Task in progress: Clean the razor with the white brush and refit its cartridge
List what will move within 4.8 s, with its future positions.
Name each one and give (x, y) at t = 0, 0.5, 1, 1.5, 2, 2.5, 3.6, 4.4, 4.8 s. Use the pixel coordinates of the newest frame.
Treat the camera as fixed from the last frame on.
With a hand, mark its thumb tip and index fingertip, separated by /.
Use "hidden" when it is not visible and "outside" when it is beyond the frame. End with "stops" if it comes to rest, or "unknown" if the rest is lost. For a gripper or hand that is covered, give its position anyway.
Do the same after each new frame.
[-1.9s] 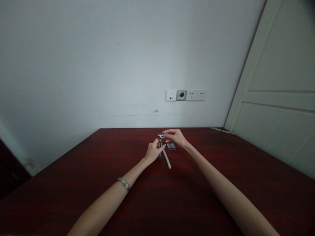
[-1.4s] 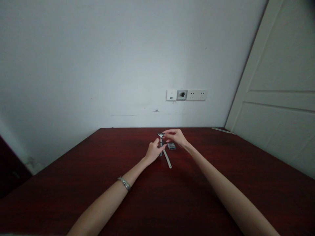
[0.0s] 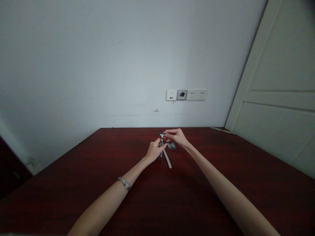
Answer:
silver and black razor: (162, 142) (161, 141) (158, 138) (156, 137) (158, 138) (158, 150) (157, 152) stops
left hand: (166, 145)/(165, 141) (166, 144)/(164, 141) (163, 137)/(162, 138) (158, 132)/(160, 132) (159, 134)/(162, 137) (150, 129)/(152, 138) (151, 135)/(150, 138) (152, 149)/(154, 141) (154, 144)/(155, 136)
right hand: (165, 135)/(163, 135) (165, 134)/(162, 134) (168, 128)/(167, 130) (155, 142)/(160, 148) (158, 145)/(159, 148) (156, 154)/(160, 155) (155, 157)/(160, 158) (168, 138)/(171, 143) (168, 137)/(168, 141)

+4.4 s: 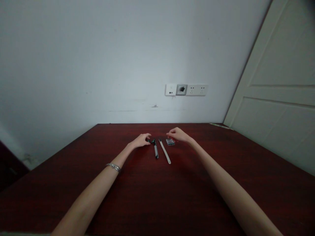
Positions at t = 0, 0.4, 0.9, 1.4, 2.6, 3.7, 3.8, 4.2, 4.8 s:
small green and black razor cartridge: (148, 140) (148, 135) (161, 132) (162, 134) (161, 129) (171, 137) (171, 139) (170, 140) (169, 141)
left hand: (150, 144)/(152, 137) (152, 139)/(153, 131) (161, 135)/(164, 125) (162, 138)/(166, 127) (161, 132)/(160, 135) (157, 131)/(156, 135) (157, 132)/(156, 135) stops
right hand: (167, 134)/(169, 139) (166, 133)/(167, 137) (162, 137)/(161, 137) (162, 134)/(162, 136) (164, 128)/(163, 125) (173, 138)/(173, 138) (174, 140)/(173, 139) (173, 141)/(172, 140) (172, 141)/(171, 141)

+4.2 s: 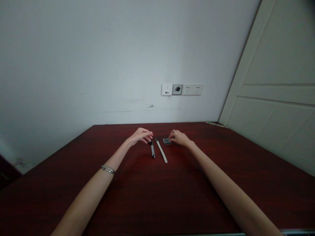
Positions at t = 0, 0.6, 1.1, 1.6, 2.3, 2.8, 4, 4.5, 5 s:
silver and black razor: (153, 149) (153, 149) (153, 149) (153, 149) (153, 149) (153, 149) (161, 132) (174, 136) (206, 134)
left hand: (153, 133)/(153, 136) (154, 134)/(153, 137) (151, 134)/(151, 137) (148, 145)/(145, 148) (154, 146)/(150, 148) (155, 147)/(151, 148) (164, 128)/(160, 134) (177, 132)/(173, 138) (163, 135)/(161, 137)
right hand: (170, 140)/(169, 140) (169, 140)/(168, 141) (167, 142)/(164, 137) (166, 137)/(164, 136) (163, 145)/(163, 149) (165, 146)/(164, 149) (161, 140)/(164, 145) (174, 143)/(178, 148) (205, 138)/(209, 142)

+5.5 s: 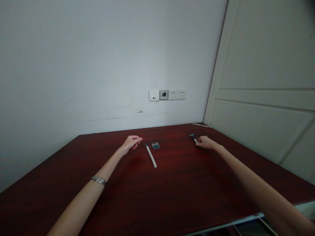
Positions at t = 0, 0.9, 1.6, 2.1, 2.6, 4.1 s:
white cleaning brush: (151, 155) (151, 155) (150, 154) (154, 149) (199, 138) (203, 143)
clear razor cartridge case: (156, 146) (156, 146) (156, 146) (156, 146) (156, 145) (166, 144)
left hand: (143, 139)/(141, 142) (136, 139)/(135, 143) (136, 138)/(136, 142) (144, 136)/(143, 138) (156, 148)/(155, 139) (164, 148)/(165, 138)
right hand: (196, 144)/(200, 147) (182, 141)/(186, 144) (150, 158)/(154, 157) (155, 151)/(158, 153) (198, 140)/(202, 144) (187, 143)/(186, 140)

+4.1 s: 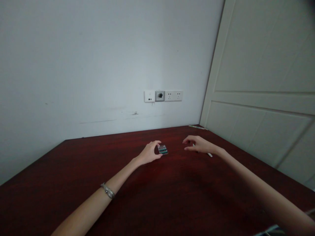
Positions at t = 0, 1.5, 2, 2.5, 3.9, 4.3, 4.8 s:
clear razor cartridge case: (163, 150) (207, 144) stops
left hand: (161, 155)/(162, 143) (160, 155)/(160, 149) (156, 156)/(156, 150) (131, 153)/(129, 148) (123, 156)/(125, 152) stops
right hand: (186, 149)/(184, 145) (211, 146)/(206, 143) (212, 144)/(205, 140) (187, 135)/(183, 130) (165, 150)/(163, 147) (165, 150)/(163, 148) (187, 139)/(186, 137)

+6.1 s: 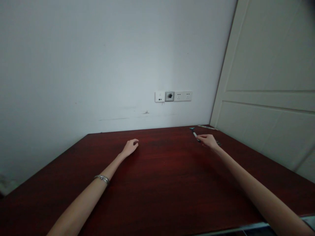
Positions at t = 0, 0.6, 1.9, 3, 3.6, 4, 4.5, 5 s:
silver and black razor: (195, 136) (167, 134) (140, 150) (147, 153) stops
white cleaning brush: (210, 146) (210, 146) (210, 146) (209, 145) (204, 144) (176, 148) (157, 154) (155, 155)
left hand: (138, 143)/(140, 141) (164, 133)/(163, 137) (141, 148)/(138, 152) (148, 151)/(144, 154) (150, 151)/(144, 154) (146, 148)/(144, 153) (146, 149)/(144, 153) (146, 151)/(144, 154)
right hand: (196, 137)/(196, 138) (168, 138)/(167, 137) (206, 142)/(208, 143) (209, 146)/(209, 147) (202, 145)/(203, 146) (176, 149)/(175, 148) (157, 156)/(157, 155) (154, 157)/(155, 156)

